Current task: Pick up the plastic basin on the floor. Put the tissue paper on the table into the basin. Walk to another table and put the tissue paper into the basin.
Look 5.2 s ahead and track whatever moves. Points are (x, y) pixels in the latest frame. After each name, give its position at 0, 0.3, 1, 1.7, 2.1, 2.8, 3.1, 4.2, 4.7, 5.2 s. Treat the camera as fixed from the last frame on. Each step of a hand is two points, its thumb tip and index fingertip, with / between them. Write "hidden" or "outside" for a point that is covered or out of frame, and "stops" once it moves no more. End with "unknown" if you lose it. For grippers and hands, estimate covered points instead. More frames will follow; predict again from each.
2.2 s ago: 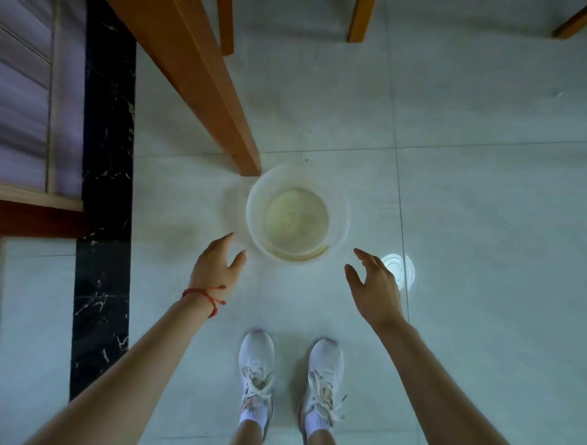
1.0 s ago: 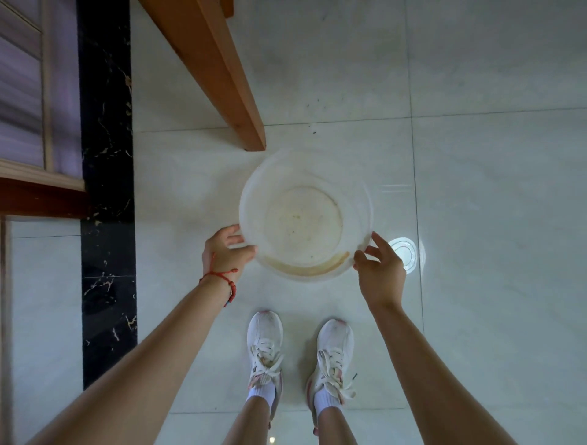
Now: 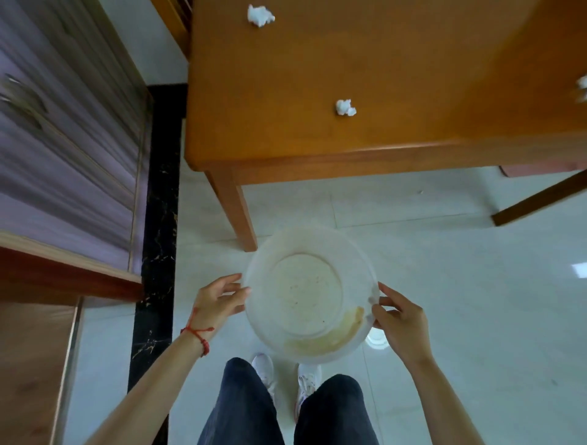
translucent plastic basin: (311, 294) (315, 298) (373, 268) (378, 218) (370, 204) (373, 202) (373, 200) (367, 222) (373, 280) (308, 349)
small crumpled tissue ball: (345, 108) (345, 108) (345, 108) (345, 108) (345, 108) (345, 108) (344, 113) (373, 213) (375, 262) (304, 324)
left hand: (248, 287)/(243, 274) (249, 295)/(247, 276) (307, 277)/(305, 261) (323, 232)/(316, 222) (316, 221)/(310, 214) (320, 219)/(313, 213) (321, 217)/(314, 211) (318, 247)/(308, 238) (324, 325)/(312, 313) (260, 418)/(247, 404)
right hand: (374, 307)/(374, 284) (390, 310)/(389, 282) (440, 264)/(429, 242) (433, 210)/(421, 195) (418, 189)/(410, 179) (364, 105)/(356, 90) (350, 110)/(332, 104) (409, 201)/(406, 180) (415, 240)/(403, 225) (348, 289)/(336, 272)

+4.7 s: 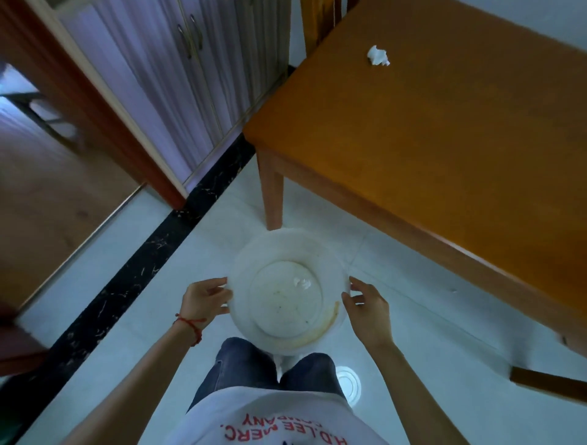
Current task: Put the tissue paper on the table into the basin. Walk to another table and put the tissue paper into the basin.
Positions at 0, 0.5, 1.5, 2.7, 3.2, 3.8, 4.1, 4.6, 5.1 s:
translucent plastic basin: (288, 292) (211, 298) (156, 180) (222, 61) (245, 53) (258, 53) (260, 52) (261, 58) (260, 60)
small crumpled tissue ball: (303, 284) (222, 283) (171, 174) (233, 63) (254, 57) (266, 58) (267, 59) (270, 64) (272, 66)
left hand: (232, 293)/(234, 282) (151, 313)/(153, 301) (106, 181)/(113, 174) (190, 43)/(199, 44) (223, 30)/(231, 34) (250, 28)/(258, 34) stops
right hand: (344, 291)/(348, 276) (266, 284)/(271, 269) (205, 174)/(211, 167) (253, 71)/(262, 72) (266, 70)/(276, 73) (268, 72)/(277, 76) (268, 70)/(277, 77) (338, 37)/(351, 46) (367, 50)/(382, 52)

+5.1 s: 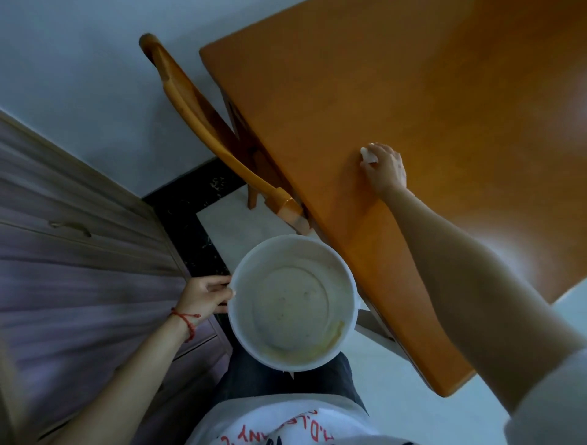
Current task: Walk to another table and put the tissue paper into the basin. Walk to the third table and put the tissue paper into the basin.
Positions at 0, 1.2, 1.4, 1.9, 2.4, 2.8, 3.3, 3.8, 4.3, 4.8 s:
translucent plastic basin: (293, 303) (292, 310) (294, 322) (312, 346) (334, 414) outside outside outside outside outside
small crumpled tissue ball: (311, 290) (311, 300) (318, 316) (334, 332) (351, 390) (383, 444) outside outside outside outside
crumpled tissue wad with pointed tip: (369, 155) (298, 292) (302, 306) (316, 325) (332, 391) (362, 441) outside outside outside outside
left hand: (233, 290)/(235, 277) (237, 300)/(238, 286) (240, 307)/(239, 292) (250, 342)/(248, 324) (268, 439)/(260, 415) outside/(285, 444) outside outside outside outside
right hand: (364, 160)/(370, 143) (349, 317)/(362, 299) (355, 340)/(362, 329) (377, 354)/(376, 341) (400, 401)/(395, 385) outside/(426, 441) outside outside outside outside

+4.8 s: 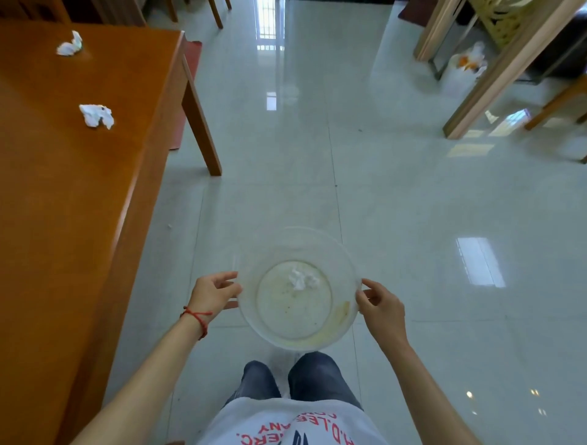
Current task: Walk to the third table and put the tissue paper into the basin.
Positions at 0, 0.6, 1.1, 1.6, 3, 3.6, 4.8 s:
translucent plastic basin: (298, 289) (304, 149) (267, 84) (243, 66) (204, 109) (203, 112) (204, 115)
small crumpled tissue ball: (312, 281) (313, 142) (274, 77) (246, 58) (197, 101) (197, 105) (195, 110)
crumpled tissue wad with pointed tip: (297, 279) (302, 142) (264, 78) (238, 62) (195, 109) (196, 112) (193, 118)
large loosely crumpled tissue: (96, 116) (96, 116) (96, 116) (96, 116) (96, 116) (96, 116) (114, 115)
left hand: (241, 288)/(237, 275) (259, 153)/(254, 150) (230, 88)/(223, 89) (214, 76)/(205, 83) (199, 135)/(190, 140) (201, 137)/(193, 143) (201, 140)/(193, 148)
right hand: (356, 286)/(356, 279) (348, 137)/(347, 136) (302, 72)/(302, 71) (269, 47)/(267, 50) (206, 80)/(199, 84) (200, 82)/(195, 88) (115, 104)/(107, 111)

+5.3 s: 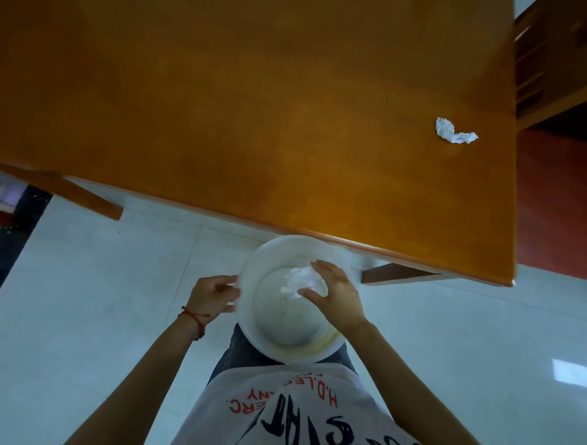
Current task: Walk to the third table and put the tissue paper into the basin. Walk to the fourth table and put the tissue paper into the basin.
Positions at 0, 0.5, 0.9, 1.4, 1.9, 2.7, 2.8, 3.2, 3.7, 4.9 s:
translucent plastic basin: (297, 299) (301, 318) (334, 365) outside outside outside outside outside outside outside
crumpled tissue wad with pointed tip: (290, 285) (299, 301) hidden hidden hidden hidden hidden hidden hidden hidden
large loosely crumpled tissue: (307, 280) (314, 304) (353, 358) outside outside outside outside outside outside outside
left hand: (240, 291)/(241, 276) (246, 298)/(256, 286) (288, 322)/(297, 309) (373, 413)/(380, 393) outside/(466, 436) outside outside outside outside outside/(583, 227)
right hand: (301, 286)/(312, 260) (359, 333)/(369, 320) (392, 410)/(394, 399) outside outside outside outside outside outside outside

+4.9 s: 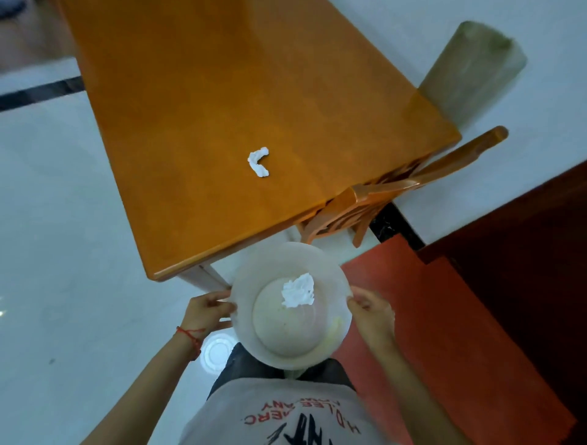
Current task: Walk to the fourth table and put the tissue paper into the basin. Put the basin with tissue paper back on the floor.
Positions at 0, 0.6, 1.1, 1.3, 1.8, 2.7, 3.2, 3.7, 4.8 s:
translucent plastic basin: (292, 306) (291, 281) (295, 278) (295, 277) (296, 277) (296, 277) (296, 291) (235, 346) outside
large loosely crumpled tissue: (299, 291) (292, 267) (294, 265) (292, 263) (291, 261) (293, 262) (292, 274) (230, 325) outside
long curved twisted tissue: (257, 161) (257, 161) (257, 161) (257, 161) (257, 161) (289, 270) (285, 292) (223, 349) outside
left hand: (237, 304)/(238, 294) (242, 289)/(238, 282) (247, 293)/(243, 286) (248, 291)/(243, 283) (248, 294)/(242, 284) (248, 295)/(244, 286) (248, 320)/(241, 310) (187, 400)/(179, 386) outside
right hand: (348, 297)/(345, 286) (342, 262)/(338, 254) (338, 250)/(339, 242) (312, 231)/(311, 218) (255, 171)/(260, 159) (297, 271)/(297, 254) (337, 263)/(334, 255) (277, 298)/(274, 288) (32, 327)/(39, 316)

